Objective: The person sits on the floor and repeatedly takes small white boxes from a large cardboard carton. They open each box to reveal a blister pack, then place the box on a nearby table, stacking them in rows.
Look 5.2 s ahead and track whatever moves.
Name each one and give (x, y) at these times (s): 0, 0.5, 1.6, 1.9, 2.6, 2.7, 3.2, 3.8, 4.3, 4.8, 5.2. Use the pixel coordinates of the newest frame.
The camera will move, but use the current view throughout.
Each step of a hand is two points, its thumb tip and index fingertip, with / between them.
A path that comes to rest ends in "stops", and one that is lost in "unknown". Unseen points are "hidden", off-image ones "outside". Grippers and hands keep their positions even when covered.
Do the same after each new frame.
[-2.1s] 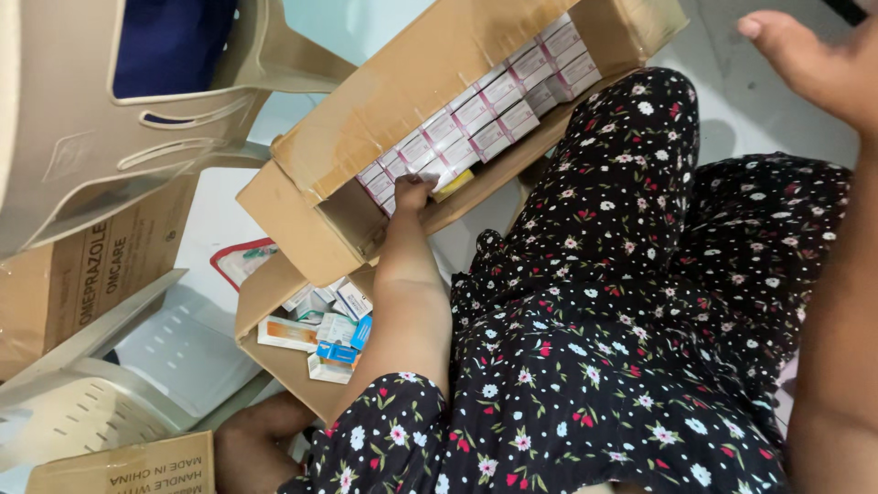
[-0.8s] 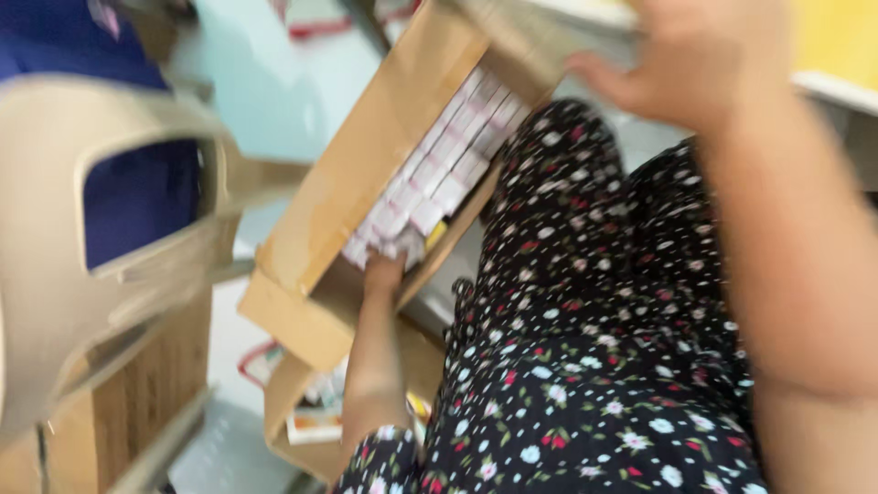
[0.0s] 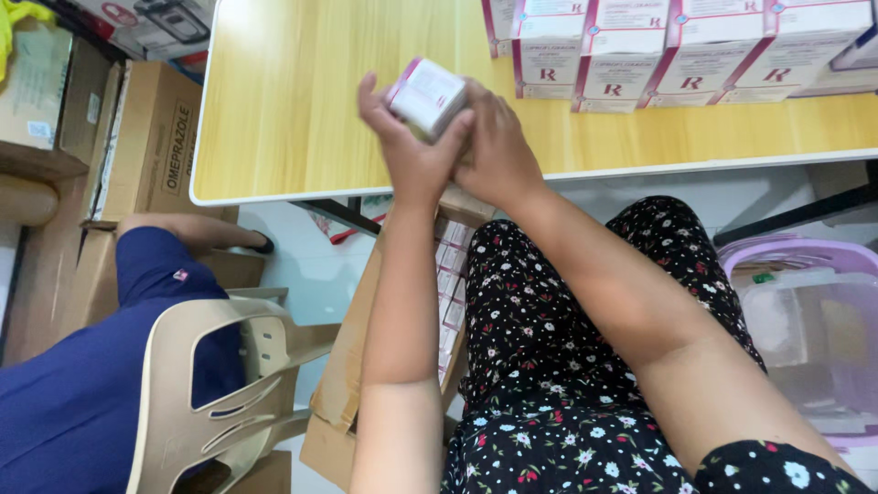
white and magenta medicine box: (428, 99) (470, 96) (469, 101) (471, 102) (469, 112) (468, 109) (443, 85) (444, 87) (414, 75) (452, 34) (452, 36)
left hand: (464, 117)/(377, 81) (486, 125)/(446, 72) (483, 131)/(436, 78) (484, 134)/(437, 77) (489, 140)/(443, 78) (485, 139)/(442, 79) (481, 118)/(426, 76) (470, 115)/(425, 82) (455, 101)/(385, 59) (472, 67)/(434, 35) (464, 66)/(423, 29)
right hand: (445, 148)/(462, 83) (493, 131)/(482, 68) (493, 95)/(484, 95) (510, 125)/(496, 125) (495, 119)/(478, 71) (486, 110)/(476, 51) (455, 113)/(440, 76) (444, 129)/(440, 100) (507, 140)/(502, 130) (509, 134)/(507, 128) (512, 130)/(510, 121)

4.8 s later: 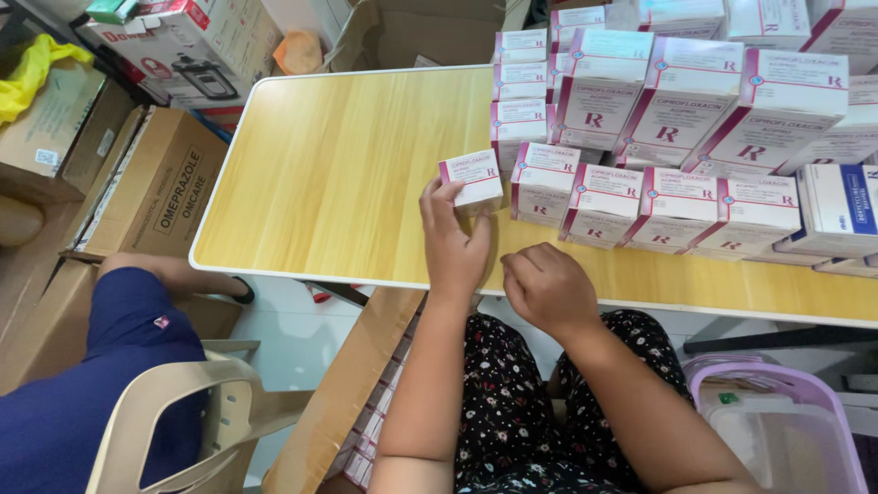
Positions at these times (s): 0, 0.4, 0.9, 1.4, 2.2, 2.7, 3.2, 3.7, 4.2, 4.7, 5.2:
white and magenta medicine box: (472, 182) (481, 171) (504, 174) (450, 229) stops
white and magenta medicine box: hidden hidden hidden hidden hidden hidden hidden (357, 426) (428, 244) (423, 260) (421, 269)
left hand: (485, 211)/(458, 185) (477, 203)/(448, 171) (490, 207)/(479, 171) (470, 251)/(416, 210) (371, 454)/(353, 455) (383, 447)/(364, 428) (377, 444)/(369, 429) (363, 439)/(335, 414) (424, 270)/(385, 220) (451, 284)/(413, 224) (449, 291)/(426, 225)
right hand: (509, 270)/(508, 266) (512, 267)/(511, 260) (510, 264)/(512, 260) (500, 271)/(507, 241) (492, 260)/(498, 261) unknown

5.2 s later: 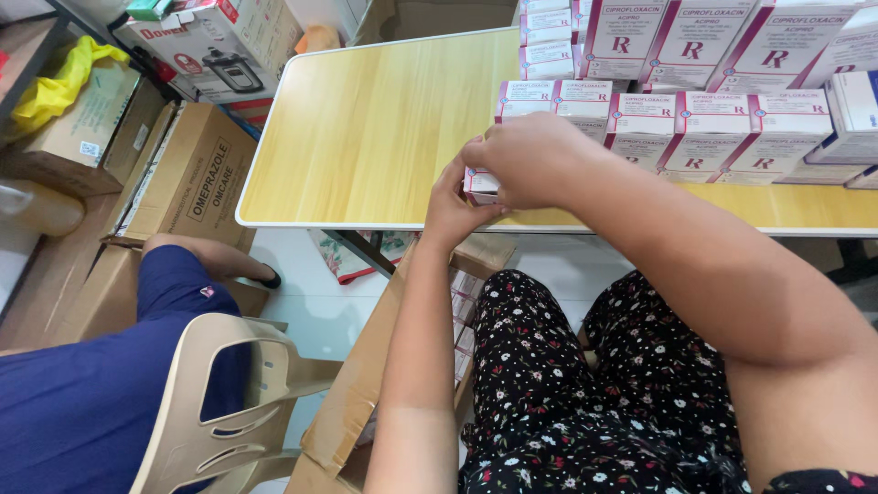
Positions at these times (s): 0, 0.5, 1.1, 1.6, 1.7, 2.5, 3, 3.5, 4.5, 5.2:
white and magenta medicine box: (481, 182) (495, 176) (490, 171) (486, 173) (487, 174) (507, 165) (517, 168) (514, 171) outside hidden
left hand: (507, 209)/(481, 146) (508, 209)/(478, 160) (514, 210)/(466, 147) (515, 209)/(460, 155) (514, 209)/(463, 159) (521, 207)/(474, 164) (520, 209)/(462, 151) (510, 203)/(472, 151) (550, 50)/outside (414, 338)/(409, 336)
right hand: (506, 197)/(482, 167) (503, 129)/(485, 110) (509, 170)/(517, 156) (513, 191)/(487, 165) (507, 198)/(472, 178) (531, 186)/(543, 148) (516, 137)/(521, 94) (518, 198)/(510, 172) (535, 200)/(538, 198) (498, 211)/(490, 211)

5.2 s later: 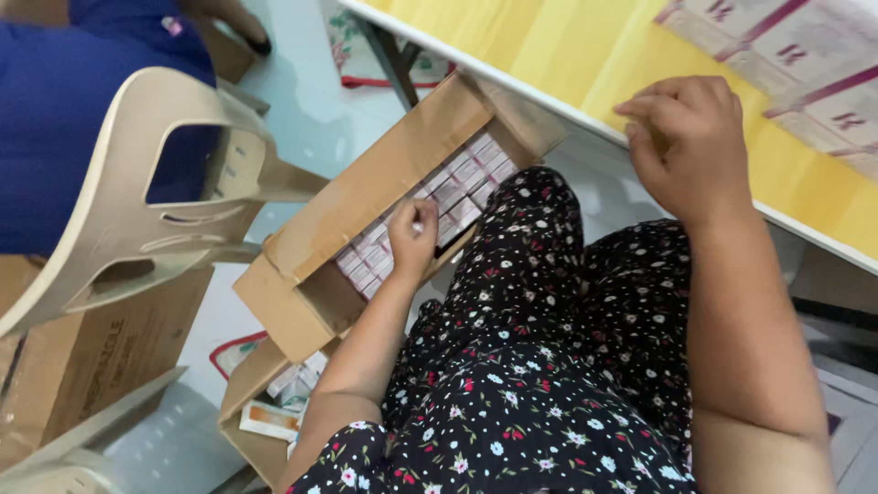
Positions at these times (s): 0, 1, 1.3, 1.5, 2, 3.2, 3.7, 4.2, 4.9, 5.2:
white and magenta medicine box: hidden hidden hidden hidden (383, 243) outside (631, 74) (622, 67) (655, 76) (636, 71)
left hand: (437, 211)/(433, 207) (366, 211)/(354, 202) (378, 229)/(370, 214) (389, 234)/(369, 212) (388, 256)/(367, 233) (607, 68)/outside (581, 95)/(643, 40) (582, 98)/(642, 48) (595, 106)/(622, 48) (588, 104)/(595, 6)

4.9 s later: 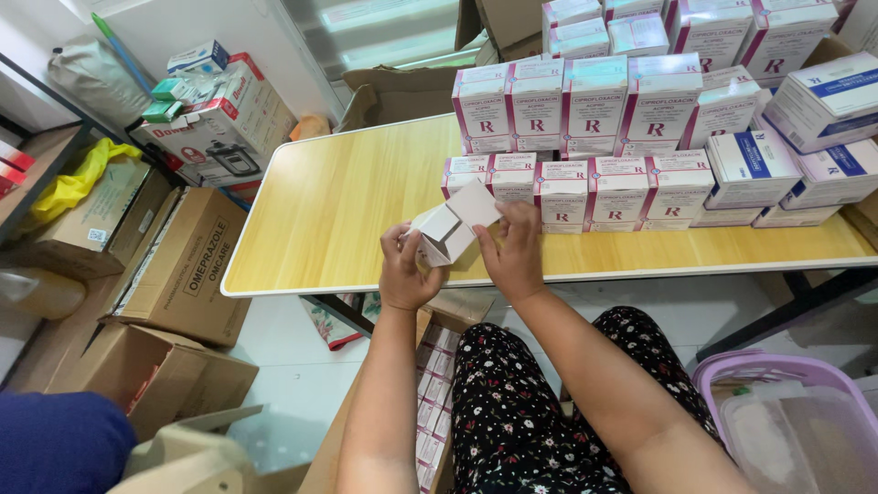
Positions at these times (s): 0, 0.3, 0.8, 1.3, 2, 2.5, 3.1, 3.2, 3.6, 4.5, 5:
white and magenta medicine box: (446, 231) (438, 233) (444, 238) (441, 238) (442, 248) (435, 232) (425, 243) (424, 241) (420, 237) (371, 207) (408, 120)
left hand: (441, 259)/(416, 229) (437, 260)/(395, 219) (446, 260)/(410, 226) (440, 260)/(408, 227) (443, 264)/(413, 237) (456, 270)/(398, 219) (451, 267)/(396, 224) (450, 266)/(387, 221) (444, 260)/(390, 222) (400, 211)/(351, 197) (417, 125)/(387, 96)
right hand: (480, 229)/(500, 207) (470, 246)/(455, 221) (458, 269)/(461, 230) (463, 256)/(462, 240) (466, 265)/(456, 222) (447, 274)/(444, 229) (435, 258)/(447, 212) (425, 250)/(425, 211) (419, 255)/(406, 236) (478, 256)/(473, 249) (480, 251)/(483, 248)

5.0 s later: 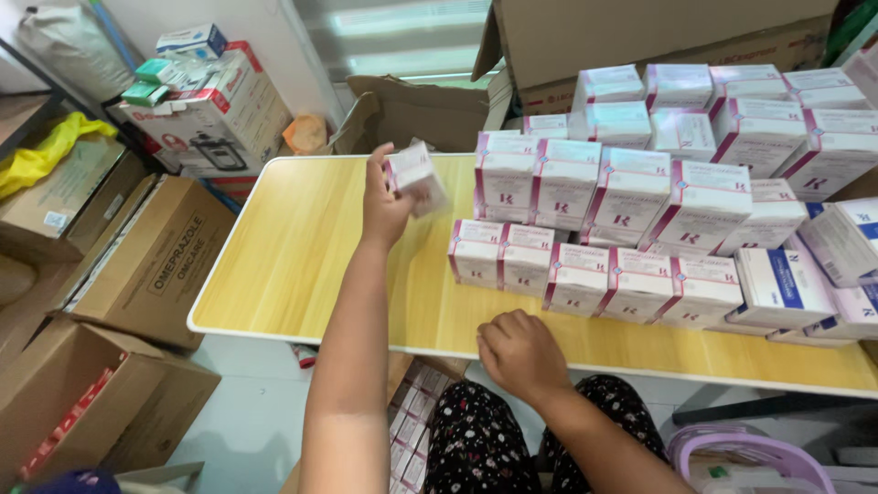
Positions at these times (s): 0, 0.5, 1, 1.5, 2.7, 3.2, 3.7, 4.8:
white and magenta medicine box: hidden hidden hidden hidden (376, 474) (378, 468) (322, 431) (414, 327)
left hand: (425, 185)/(395, 150) (485, 95)/(520, 88) (339, 417)/(364, 372) outside outside/(371, 465) (380, 490)/(362, 464) (325, 468)/(270, 457) (437, 337)/(405, 306)
right hand: (482, 340)/(486, 335) (482, 341)/(484, 334) (475, 339)/(468, 331) (410, 357)/(416, 341) unknown

